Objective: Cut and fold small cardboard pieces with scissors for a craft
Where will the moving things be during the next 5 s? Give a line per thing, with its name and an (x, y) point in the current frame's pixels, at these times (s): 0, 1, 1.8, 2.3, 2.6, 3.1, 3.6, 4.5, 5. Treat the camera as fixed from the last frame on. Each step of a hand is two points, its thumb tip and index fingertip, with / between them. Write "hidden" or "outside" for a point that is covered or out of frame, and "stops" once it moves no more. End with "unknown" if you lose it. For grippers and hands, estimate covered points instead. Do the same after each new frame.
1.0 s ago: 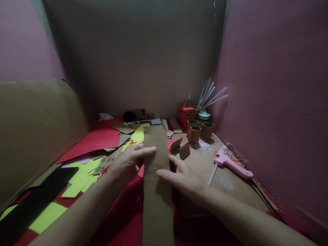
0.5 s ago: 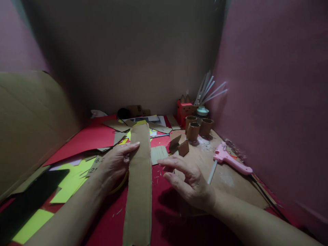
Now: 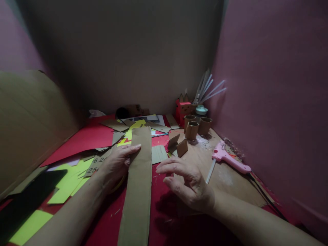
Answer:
long cardboard strip: (138, 178) (139, 178) (138, 179) (137, 174) (144, 156) (135, 145) (75, 179) (153, 176) (150, 178)
left hand: (145, 147)/(148, 152) (145, 148)/(150, 150) (144, 147)/(147, 151) (139, 142)/(141, 146) (147, 150)/(151, 149) (132, 142)/(133, 145) (117, 154)/(114, 147) (143, 193)/(154, 189) (141, 189)/(152, 181)
right hand: (165, 181)/(156, 177) (163, 195)/(174, 199) (174, 163)/(174, 191) (154, 193)/(155, 185) (157, 179)/(156, 173) (159, 173)/(152, 165) (163, 156)/(160, 147) (156, 171)/(151, 161) (187, 151)/(177, 143)

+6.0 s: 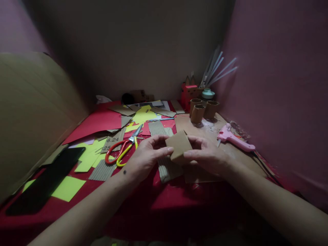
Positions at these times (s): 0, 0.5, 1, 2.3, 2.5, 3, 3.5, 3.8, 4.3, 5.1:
long cardboard strip: (162, 145) (166, 146) (167, 144) (155, 136) (159, 153) (185, 135) stops
folded cardboard piece: (179, 146) (193, 128) (196, 126) (204, 123) (202, 125) (172, 160) (153, 164) (155, 166) (157, 165) (154, 169)
left hand: (174, 147)/(172, 137) (159, 159)/(174, 154) (159, 160)/(175, 156) (133, 157)/(137, 144) (139, 175)/(136, 157) (144, 164)/(149, 144) (157, 153)/(152, 158) (160, 153)/(158, 158) (152, 167)/(153, 158) (151, 170)/(151, 162)
right hand: (184, 156)/(175, 141) (196, 132)/(196, 127) (201, 128)/(201, 126) (209, 126)/(207, 124) (207, 129)/(207, 126) (187, 159)/(185, 152) (162, 153)/(158, 144) (166, 171)/(151, 150) (166, 173)/(151, 155) (159, 171)/(153, 163)

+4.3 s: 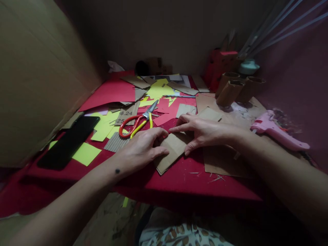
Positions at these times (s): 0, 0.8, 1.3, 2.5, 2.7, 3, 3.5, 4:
left hand: (168, 147)/(168, 138) (166, 150)/(166, 142) (148, 159)/(151, 151) (149, 153)/(150, 158) (150, 153)/(151, 157) (149, 157)/(152, 157) (161, 171)/(151, 161) (160, 171)/(152, 162)
right hand: (183, 156)/(167, 134) (175, 152)/(169, 142) (174, 153)/(167, 144) (176, 157)/(165, 142) (176, 156)/(164, 142) (176, 157)/(165, 143) (178, 164)/(163, 141) (177, 164)/(164, 142)

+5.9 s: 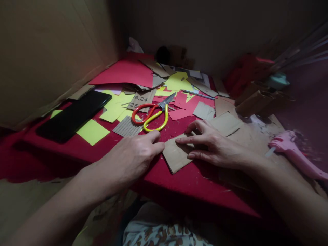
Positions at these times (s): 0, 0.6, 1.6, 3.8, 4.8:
folded cardboard piece: (182, 150) (190, 148) (197, 137) (200, 131) (200, 129)
light blue pen: (198, 95) (198, 95) (198, 95) (198, 95) (312, 78)
left hand: (158, 148)/(163, 153) (185, 156)/(197, 153) (196, 155)/(205, 141) (208, 149)/(211, 141) (207, 147)/(211, 137)
right hand: (189, 154)/(175, 142) (190, 151)/(179, 142) (224, 138)/(212, 127) (225, 121)/(214, 124) (280, 77)/(270, 68)

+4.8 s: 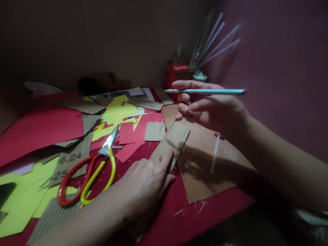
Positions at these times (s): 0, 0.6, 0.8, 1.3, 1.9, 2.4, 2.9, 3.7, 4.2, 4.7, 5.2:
light blue pen: (205, 91) (208, 132) (206, 134) (204, 135) (207, 138) (209, 138) (211, 139) (214, 142) (208, 139) (202, 140) (205, 141)
left hand: (170, 174)/(171, 158) (170, 173)/(172, 151) (171, 173)/(172, 152) (171, 173)/(172, 151) (171, 172)/(171, 151) (168, 173)/(171, 151) (167, 172)/(170, 151) (165, 176)/(172, 152) (166, 175)/(172, 151) (168, 175)/(175, 149) (167, 175)/(173, 152)
right hand: (182, 101)/(172, 93) (184, 140)/(184, 141) (185, 144)/(183, 144) (184, 144)/(183, 146) (185, 145)/(184, 147) (187, 146)/(188, 149) (189, 147)/(191, 148) (187, 141)/(184, 142) (183, 142)/(183, 143) (181, 146)/(180, 147) (184, 147)/(185, 149)

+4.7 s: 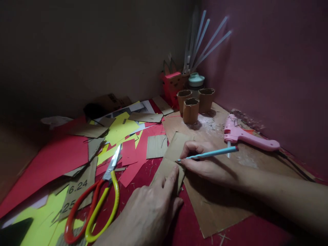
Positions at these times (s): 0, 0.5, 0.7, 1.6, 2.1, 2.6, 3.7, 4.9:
folded cardboard piece: (162, 173) (162, 173) (162, 173) (162, 173) (163, 174) (162, 175) (158, 186) (154, 202)
light blue pen: (208, 154) (211, 155) (213, 154) (224, 148) (208, 174) (200, 175) (193, 173) (170, 151)
left hand: (176, 199)/(180, 165) (174, 198)/(178, 168) (174, 198)/(178, 169) (173, 198)/(179, 167) (171, 199)/(176, 172) (173, 205)/(177, 175) (175, 228)/(174, 194) (179, 223)/(177, 195)
right hand: (186, 162)/(185, 164) (189, 164)/(190, 166) (192, 164)/(192, 167) (194, 156)/(192, 159) (182, 165)/(174, 165) (180, 171)/(172, 172) (181, 171)/(174, 174) (150, 173)/(158, 177)

